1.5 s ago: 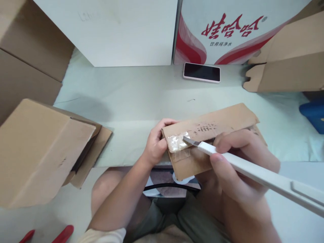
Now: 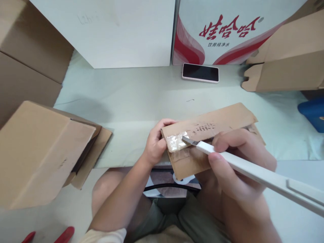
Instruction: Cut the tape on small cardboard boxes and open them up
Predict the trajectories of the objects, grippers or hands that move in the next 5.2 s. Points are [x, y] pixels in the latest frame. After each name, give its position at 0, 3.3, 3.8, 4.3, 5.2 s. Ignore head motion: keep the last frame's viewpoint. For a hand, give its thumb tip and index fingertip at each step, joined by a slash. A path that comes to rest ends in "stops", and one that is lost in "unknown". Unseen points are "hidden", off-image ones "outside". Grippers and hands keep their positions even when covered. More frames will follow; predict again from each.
white utility knife: [255, 172] hidden [247, 171] [250, 173] [255, 176]

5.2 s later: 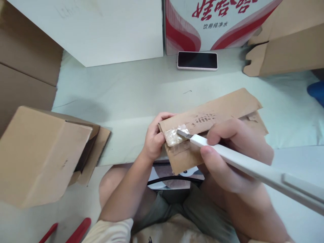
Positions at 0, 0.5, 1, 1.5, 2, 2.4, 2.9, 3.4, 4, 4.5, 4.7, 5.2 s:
small brown cardboard box with taped flaps: [209, 127] [208, 127] [201, 119] [175, 89] [172, 91] [176, 89] [180, 86] [180, 88] [186, 90] [176, 99] stops
white utility knife: [251, 167] [270, 163] [231, 136] [216, 125] [204, 121] [198, 126] [215, 120] [227, 120] [231, 120] [227, 118] [226, 118] [230, 119]
left hand: [172, 132]/[175, 119] [171, 130]/[169, 117] [153, 118]/[156, 113] [142, 112]/[134, 111] [142, 118]/[141, 125] [141, 112]/[140, 121] [145, 109]/[142, 113] [145, 113]/[131, 96] [142, 112]/[146, 113] [141, 124]/[142, 113] [140, 122]/[138, 109] [136, 122]/[135, 113]
right hand: [200, 144]/[212, 152] [212, 139]/[224, 147] unknown

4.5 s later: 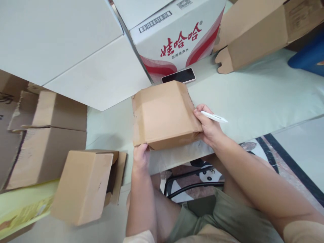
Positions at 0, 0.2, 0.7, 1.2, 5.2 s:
small brown cardboard box with taped flaps: [166, 115] [165, 115] [165, 113] [164, 111] [183, 167]
left hand: [146, 141]/[146, 133] [145, 140]/[142, 130] [141, 141]/[140, 134] [135, 133]/[127, 137] unknown

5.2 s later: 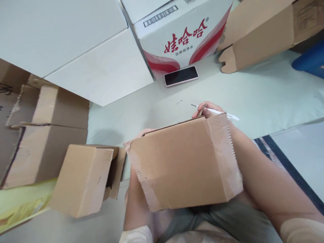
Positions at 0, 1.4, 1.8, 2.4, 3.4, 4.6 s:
small brown cardboard box with taped flaps: [183, 164] [172, 129] [164, 120] [165, 121] [164, 124] [165, 121]
white utility knife: [219, 113] [237, 107] [224, 108] [221, 108] [218, 108] [216, 109]
right hand: [201, 107]/[199, 112] [215, 98]/[213, 107] [209, 100]/[214, 102] [206, 104]/[212, 106] [203, 105]/[208, 106] [203, 106]/[207, 105]

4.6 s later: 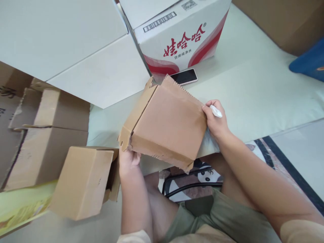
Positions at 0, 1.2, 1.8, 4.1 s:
small brown cardboard box with taped flaps: [165, 123] [172, 118] [172, 119] [149, 124]
white utility knife: [215, 111] [228, 110] [227, 110] [203, 120]
left hand: [124, 130]/[132, 127] [146, 150]/[150, 134] [169, 158]/[160, 139] [125, 132]/[133, 123]
right hand: [202, 108]/[206, 107] [214, 104]/[220, 105] [213, 104]/[219, 105] [188, 118]/[195, 115]

